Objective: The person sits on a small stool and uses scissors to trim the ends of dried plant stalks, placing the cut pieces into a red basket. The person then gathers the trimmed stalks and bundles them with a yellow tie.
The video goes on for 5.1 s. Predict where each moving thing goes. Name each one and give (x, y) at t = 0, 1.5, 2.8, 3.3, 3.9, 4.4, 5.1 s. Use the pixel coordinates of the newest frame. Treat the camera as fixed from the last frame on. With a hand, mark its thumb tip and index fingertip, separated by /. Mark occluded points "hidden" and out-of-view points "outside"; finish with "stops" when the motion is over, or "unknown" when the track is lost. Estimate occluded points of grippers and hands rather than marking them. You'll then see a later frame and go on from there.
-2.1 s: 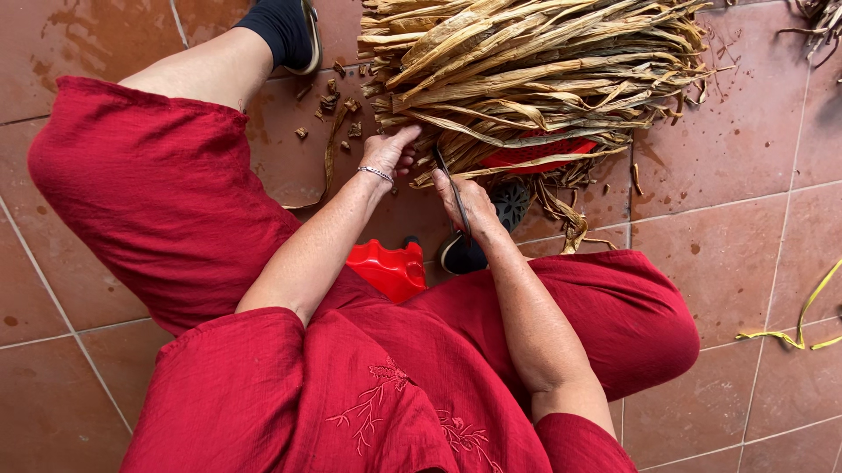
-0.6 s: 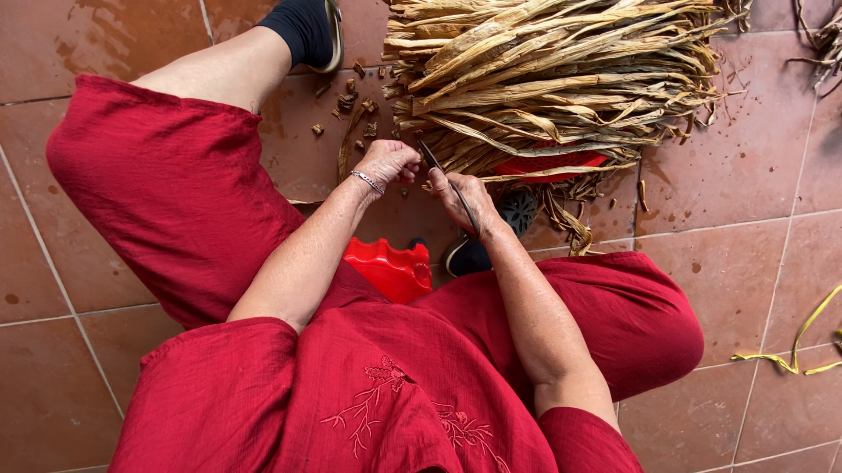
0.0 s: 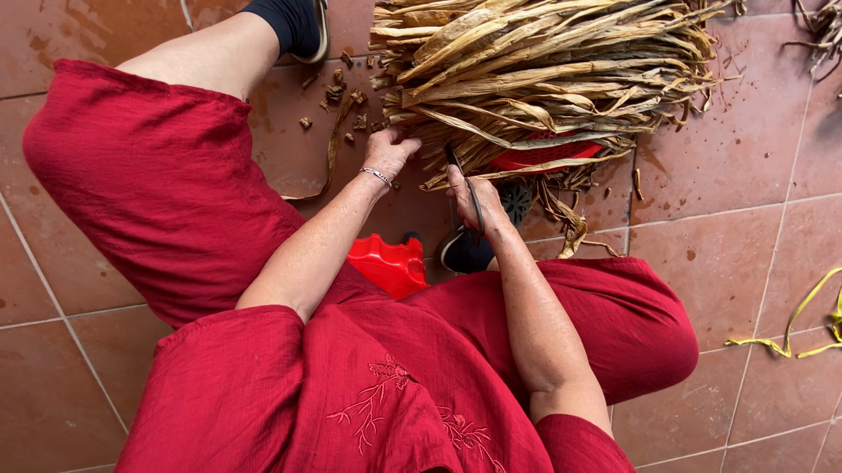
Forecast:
black metal scissors: (464, 183) (435, 186) (469, 188) (464, 193) (443, 190) (438, 185) (439, 174)
left hand: (419, 143)/(412, 136) (406, 158)/(407, 159) (424, 159)/(421, 160) (423, 161)/(420, 162) (417, 166)/(414, 167) (416, 175)/(411, 175) (372, 76)/(367, 77)
right hand: (452, 166)/(450, 198) (423, 174)/(426, 195) (460, 172)/(458, 203) (453, 181)/(454, 207) (431, 185)/(437, 200) (424, 181)/(431, 193) (426, 176)/(434, 166)

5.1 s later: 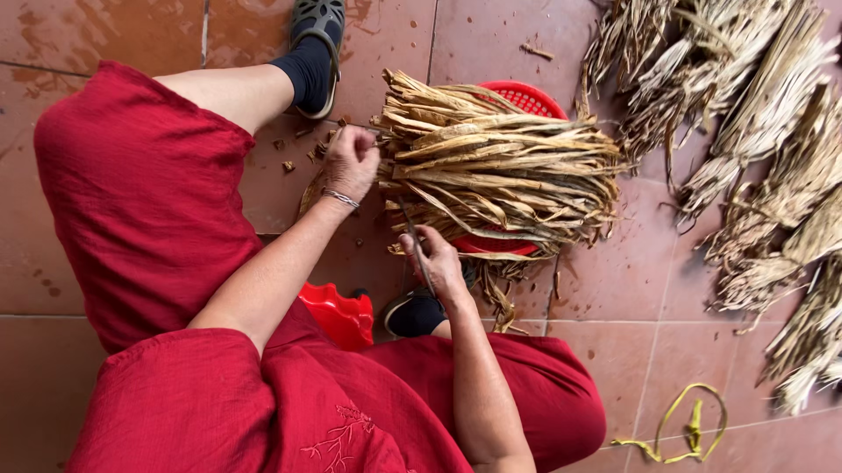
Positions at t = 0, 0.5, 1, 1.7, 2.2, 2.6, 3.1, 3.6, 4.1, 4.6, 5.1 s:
black metal scissors: (414, 239) (502, 214) (496, 225) (497, 220) (481, 193) (464, 182) (448, 171) (433, 163) (442, 177) (427, 170) (423, 168)
left hand: (372, 145)/(367, 144) (444, 183)/(475, 169) (422, 238)/(454, 218) (393, 117)/(401, 120) (411, 150)/(409, 150) (400, 121)/(406, 102) (405, 104)/(402, 96) (411, 115)/(410, 114) (403, 142)/(397, 146) (410, 121)/(407, 120) (408, 131)/(398, 116)
right hand: (404, 238)/(410, 232) (499, 205)/(493, 209) (495, 214)/(484, 224) (495, 215)/(485, 221) (480, 193)/(468, 188) (474, 172)/(453, 175) (465, 156)/(436, 165) (446, 147)/(416, 163) (462, 154)/(423, 172) (441, 151)/(409, 173) (433, 149)/(403, 171)

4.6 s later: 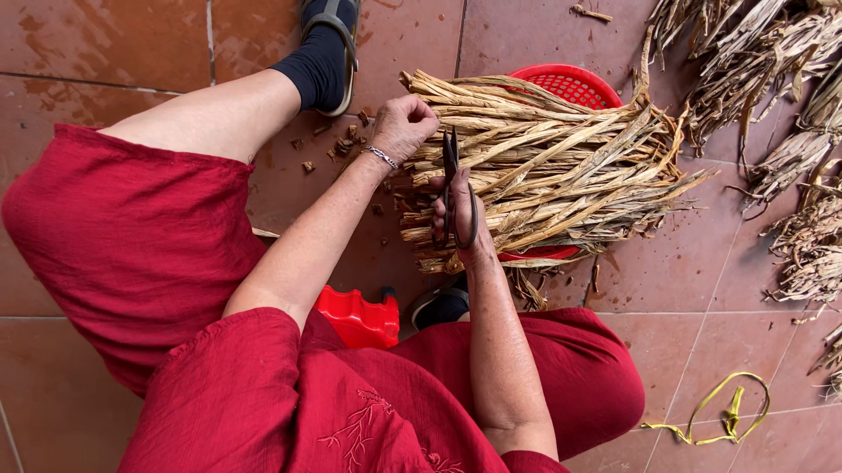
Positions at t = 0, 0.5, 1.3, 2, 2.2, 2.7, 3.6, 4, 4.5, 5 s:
black metal scissors: (451, 184) (446, 183) (442, 185) (442, 186) (441, 184) (437, 189) (468, 201) (465, 208) (464, 205) (452, 197)
left hand: (433, 122)/(430, 121) (430, 136)/(420, 118) (425, 145)/(414, 125) (425, 144)/(423, 134) (429, 143)/(424, 140) (426, 145)/(423, 145) (379, 120)/(378, 127) (419, 130)/(412, 131) (420, 115)/(416, 100) (432, 123)/(427, 119)
right hand: (467, 167)/(432, 184) (457, 166)/(425, 182) (439, 174)/(427, 190) (441, 172)/(425, 191) (447, 169)/(422, 189) (443, 173)/(420, 201) (495, 182)/(443, 197) (492, 186)/(443, 201) (487, 185)/(442, 200) (469, 179)/(430, 188)

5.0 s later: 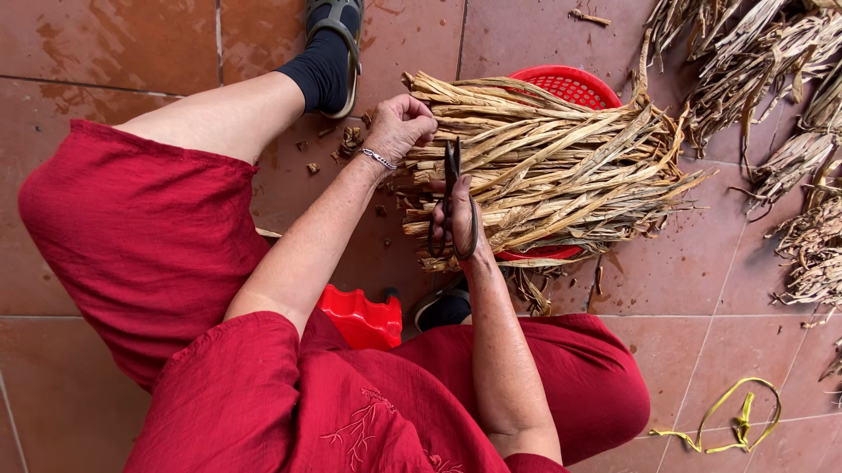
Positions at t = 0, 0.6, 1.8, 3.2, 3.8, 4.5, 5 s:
black metal scissors: (453, 194) (442, 182) (462, 201) (424, 207) (402, 202) (404, 200) (433, 219)
left hand: (433, 122)/(428, 118) (427, 137)/(426, 138) (417, 131)/(408, 127) (378, 154)/(373, 155) (382, 163)/(377, 161) (385, 167)/(382, 165) (373, 151)/(367, 137)
right hand: (469, 175)/(431, 186) (451, 164)/(436, 201) (474, 184)/(439, 206) (425, 195)/(406, 218) (404, 182)/(385, 208) (403, 182)/(390, 214) (445, 201)/(411, 216)

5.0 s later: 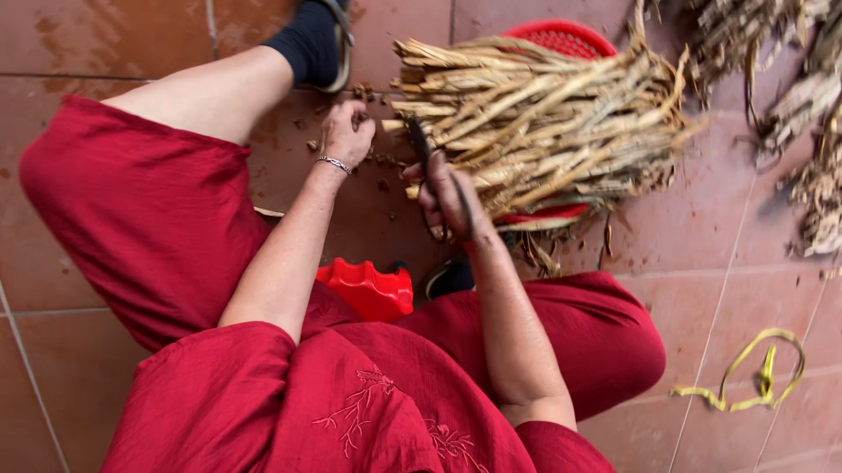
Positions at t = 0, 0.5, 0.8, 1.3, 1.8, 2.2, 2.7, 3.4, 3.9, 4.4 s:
black metal scissors: (433, 175) (602, 259) (566, 256) (554, 226) (565, 201) (557, 190) (594, 195) outside (667, 75) (524, 125)
bundle of dried stalks: (539, 125) (539, 125) (545, 135) (549, 134) (546, 134) (533, 143) (569, 155) (835, 135) (616, 55) (538, 95)
left hand: (370, 121)/(363, 108) (493, 258)/(541, 198) (491, 198)/(555, 202) (516, 197)/(536, 107) (594, 101)/(557, 62) (590, 122)/(572, 126) (625, 160)/(619, 146) outside (592, 88)/(613, 75) (473, 122)/(480, 121)
right hand: (443, 152)/(411, 176) (601, 237)/(593, 239) (576, 240)/(561, 240) (576, 200)/(554, 213) (584, 183)/(565, 188) (588, 176)/(569, 164) (614, 162)/(618, 147) outside (676, 93)/(693, 67) (502, 137)/(532, 113)

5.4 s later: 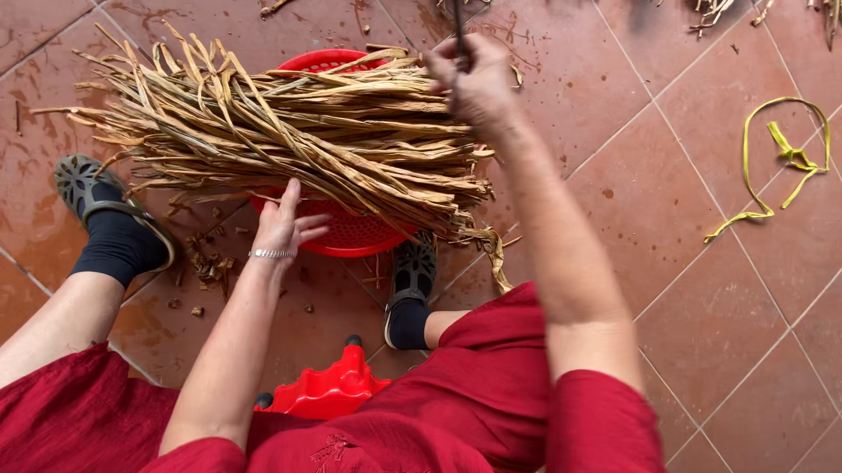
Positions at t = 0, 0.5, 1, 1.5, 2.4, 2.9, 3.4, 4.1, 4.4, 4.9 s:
black metal scissors: (460, 50) (533, 71) (488, 122) (449, 98) (355, 138) (380, 143) (359, 139) (361, 176) (301, 243) (291, 252)
bundle of dried stalks: (300, 138) (299, 132) (326, 108) (325, 103) (275, 117) (276, 126) (265, 131) stops
red plastic basket: (335, 154) (331, 153) (300, 102) (301, 105) (256, 99) (266, 106) (268, 105) (237, 124) stops
left hand: (295, 182)/(288, 191) (320, 235)/(294, 224) (197, 138)/(175, 133) (262, 198)/(261, 196) (209, 192)/(205, 181) (198, 193)/(179, 184) (228, 257)/(226, 254) (252, 264)/(254, 260) (258, 255)/(253, 254) (262, 263)/(269, 264)
right hand: (428, 59)/(438, 58) (505, 80)/(525, 66) (462, 125)/(476, 110) (426, 107)/(438, 82) (331, 155)/(345, 139) (360, 156)/(368, 145) (348, 158)/(347, 146) (329, 194)/(342, 173) (277, 258)/(301, 249) (265, 263)/(300, 263)

